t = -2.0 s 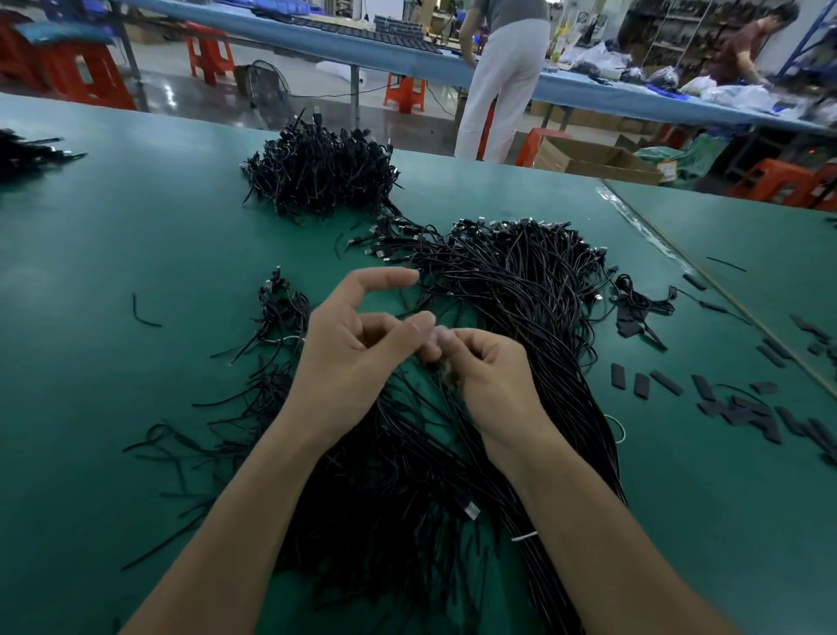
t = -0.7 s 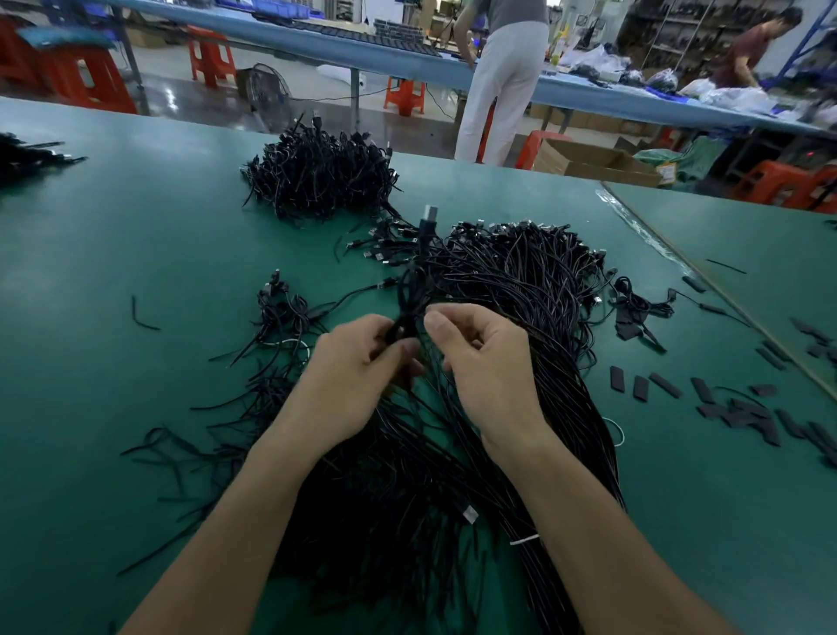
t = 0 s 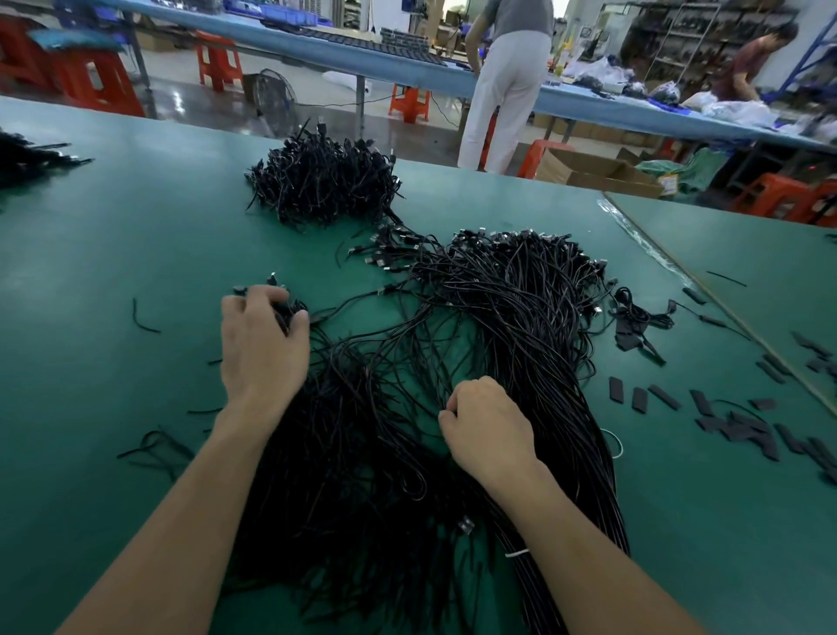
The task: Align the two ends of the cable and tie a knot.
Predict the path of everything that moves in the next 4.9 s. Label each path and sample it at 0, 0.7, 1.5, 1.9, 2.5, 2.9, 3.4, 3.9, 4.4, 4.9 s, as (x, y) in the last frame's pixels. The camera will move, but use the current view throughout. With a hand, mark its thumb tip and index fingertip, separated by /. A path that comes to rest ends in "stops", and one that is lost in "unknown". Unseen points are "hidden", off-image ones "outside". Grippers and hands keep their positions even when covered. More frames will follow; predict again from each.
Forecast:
black USB cable: hidden (432, 383) (283, 418) (392, 288) (427, 298) (450, 284) (406, 297) (410, 269) (384, 392) (421, 375)
left hand: (302, 310)/(287, 297) (409, 363)/(412, 358) unknown
right hand: (451, 403)/(457, 422) (444, 383)/(463, 381) (216, 403)/(237, 442) (500, 258)/(475, 290) (492, 291)/(502, 334) (563, 287)/(587, 320) (475, 299)/(452, 316) (481, 252)/(456, 285) (391, 397)/(409, 434) (420, 345)/(425, 367)

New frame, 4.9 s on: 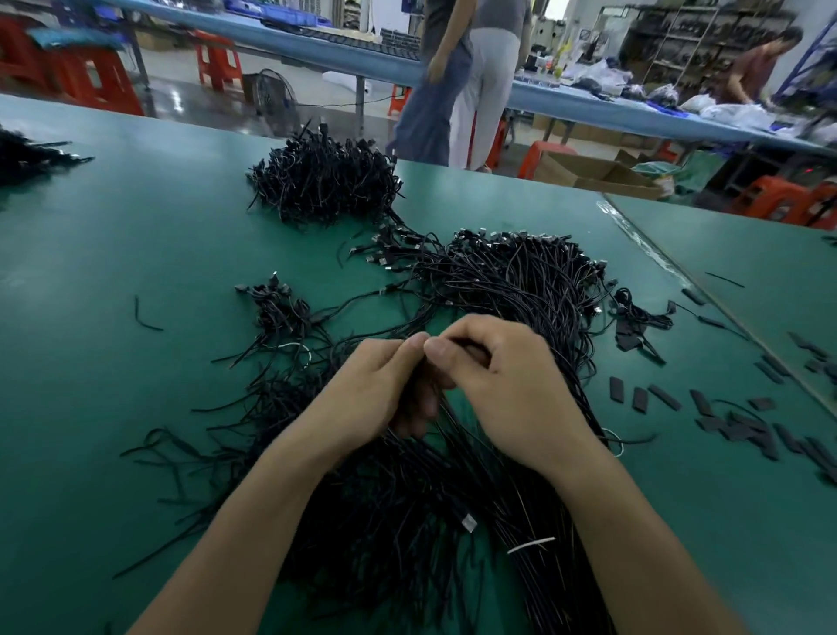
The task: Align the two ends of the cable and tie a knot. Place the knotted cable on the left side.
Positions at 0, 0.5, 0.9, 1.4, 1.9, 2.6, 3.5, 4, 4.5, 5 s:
black USB cable: (425, 373) (379, 364) (419, 387) (371, 356) (406, 392) (406, 410) (364, 336) (366, 337) (369, 333) (396, 342)
black twist tie: hidden hidden hidden hidden hidden hidden hidden hidden (407, 382) (355, 295)
left hand: (424, 330)/(444, 392) (375, 284)/(440, 299) (431, 325)/(454, 400) (352, 271)/(407, 280) (425, 342)/(443, 412) (415, 346)/(450, 386) (352, 298)/(337, 373) (356, 296)/(340, 370) (356, 291)/(368, 371) (386, 292)/(410, 325)
right hand: (424, 343)/(429, 365) (411, 376)/(431, 416) (414, 356)/(427, 378) (403, 384)/(415, 422) (420, 363)/(436, 367) (408, 359)/(415, 363) (371, 443)/(388, 419) (375, 459)/(378, 455) (413, 353)/(409, 364) (406, 336)/(387, 335)

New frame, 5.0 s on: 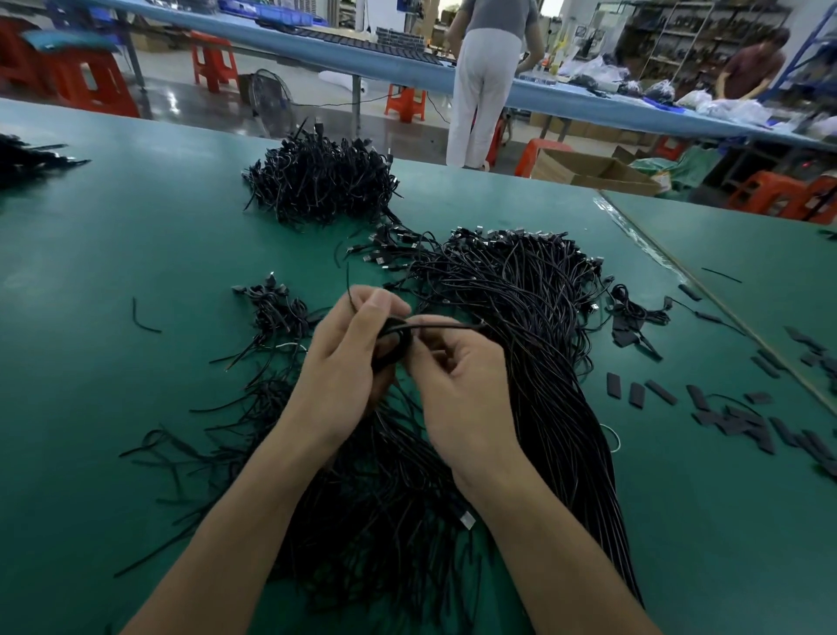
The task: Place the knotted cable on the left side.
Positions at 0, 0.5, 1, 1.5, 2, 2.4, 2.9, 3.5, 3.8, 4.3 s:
black USB cable: (392, 340) (396, 341) (412, 388) (422, 373) (410, 397) (408, 410) (402, 405) (398, 408) (400, 411) (398, 392)
black twist tie: (351, 295) (360, 323) hidden hidden hidden hidden hidden hidden hidden hidden
left hand: (381, 291)/(406, 323) (386, 319)/(382, 374) (447, 417)/(420, 423) (444, 408)/(433, 413) (439, 423)/(417, 423) (446, 437)/(420, 440) (444, 435)/(425, 433) (432, 431)/(406, 439) (435, 433)/(409, 441) (416, 363)/(427, 376)
right hand: (402, 335)/(383, 333) (378, 371)/(376, 368) (408, 359)/(405, 363) (387, 375)/(395, 354) (404, 390)/(383, 382) (405, 398)/(392, 396) (408, 397)/(392, 389) (397, 395)/(383, 391) (397, 393)/(385, 397) (429, 349)/(415, 353)

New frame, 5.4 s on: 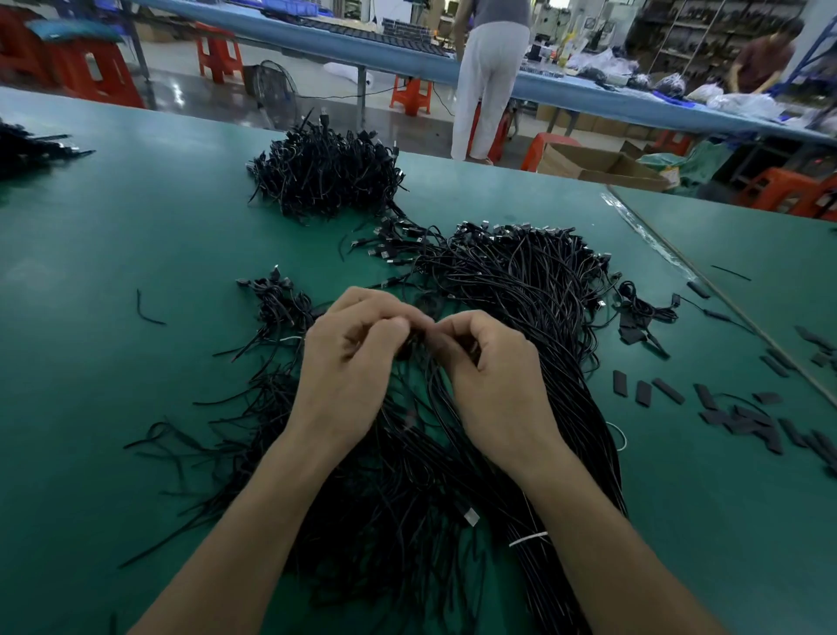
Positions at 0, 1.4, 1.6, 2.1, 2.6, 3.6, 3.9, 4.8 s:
black USB cable: (412, 347) (409, 312) (432, 334) (426, 328) (430, 345) (413, 317) (438, 334) (433, 358)
left hand: (405, 317)/(434, 325) (438, 335)/(449, 315) (421, 348)/(449, 303) (445, 342)/(418, 276) (403, 353)/(439, 355) (393, 290)/(452, 337) (447, 344)/(454, 333) (458, 360)/(455, 377)
right hand: (426, 330)/(420, 339) (441, 317)/(436, 318) (449, 318)/(439, 324) (439, 327)/(433, 327) (442, 334)/(436, 343) (447, 332)/(443, 327) (456, 333)/(450, 329) (457, 344)/(449, 345)

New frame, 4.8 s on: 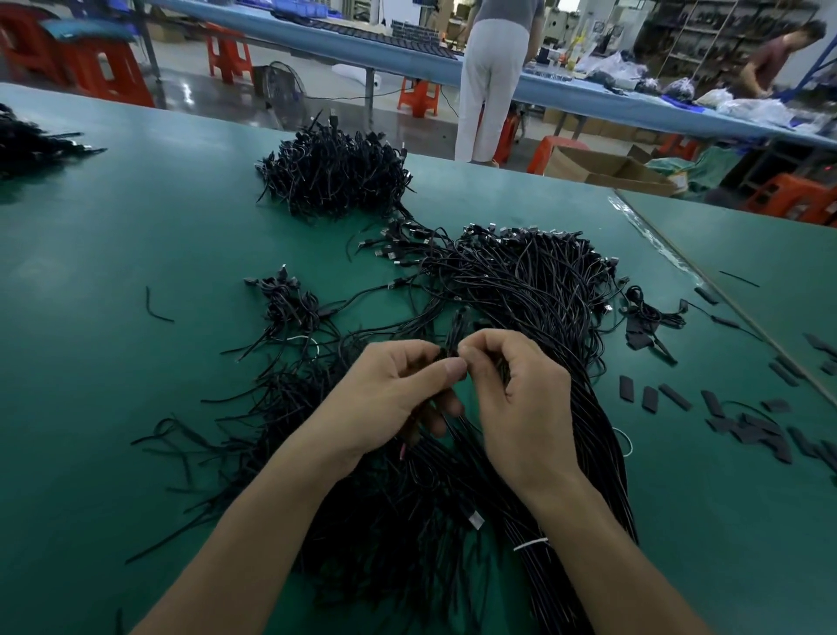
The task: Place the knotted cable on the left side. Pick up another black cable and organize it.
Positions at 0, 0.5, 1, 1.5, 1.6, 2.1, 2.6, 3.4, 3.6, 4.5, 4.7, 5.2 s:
black USB cable: (442, 360) (406, 318) (301, 300) (289, 301) hidden hidden hidden hidden hidden hidden hidden hidden
black USB cable: hidden hidden hidden (429, 377) (417, 349) (364, 382) (446, 351) (472, 340) (462, 354) (412, 383) (449, 376) (383, 356)
left hand: (466, 362)/(462, 379) (401, 331)/(406, 330) (325, 302)/(304, 272) (405, 360)/(426, 314) (418, 366)/(438, 311) (294, 249)/(368, 270) (448, 315)/(435, 331) (445, 331)/(426, 381) (458, 346)/(450, 385) (400, 292)/(443, 308) (453, 332)/(457, 384) (401, 275)/(428, 324)
right hand: (465, 346)/(457, 347) (451, 356)/(446, 360) (434, 404)/(448, 390) (430, 358)/(424, 371) (404, 346)/(398, 364) (467, 347)/(515, 394) (427, 348)/(438, 381) (507, 334)/(492, 346) (467, 355)/(452, 360) (427, 388)/(439, 425) (435, 362)/(443, 379) (432, 349)/(425, 392)

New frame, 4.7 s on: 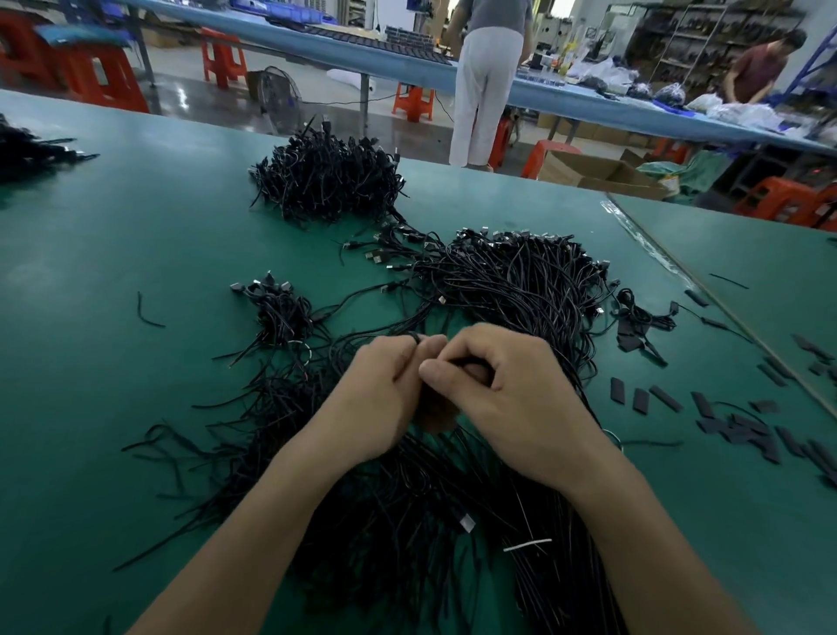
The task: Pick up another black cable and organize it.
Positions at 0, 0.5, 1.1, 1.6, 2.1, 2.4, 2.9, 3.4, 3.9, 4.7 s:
black USB cable: (438, 380) (371, 360) (380, 390) (376, 374) (394, 404) (408, 415) (417, 395) (375, 336) (375, 335) (425, 363)
left hand: (442, 336)/(446, 388) (388, 280)/(415, 329) (428, 331)/(416, 410) (371, 298)/(408, 307) (440, 349)/(406, 421) (447, 348)/(420, 421) (415, 317)/(480, 405) (364, 297)/(355, 370) (358, 295)/(359, 366) (415, 312)/(446, 344)
right hand: (423, 365)/(431, 383) (420, 353)/(413, 396) (440, 321)/(444, 352) (406, 395)/(420, 433) (427, 379)/(439, 380) (435, 373)/(448, 379) (420, 344)/(424, 347) (376, 463)/(392, 435) (384, 437)/(387, 435) (425, 371)/(399, 373)

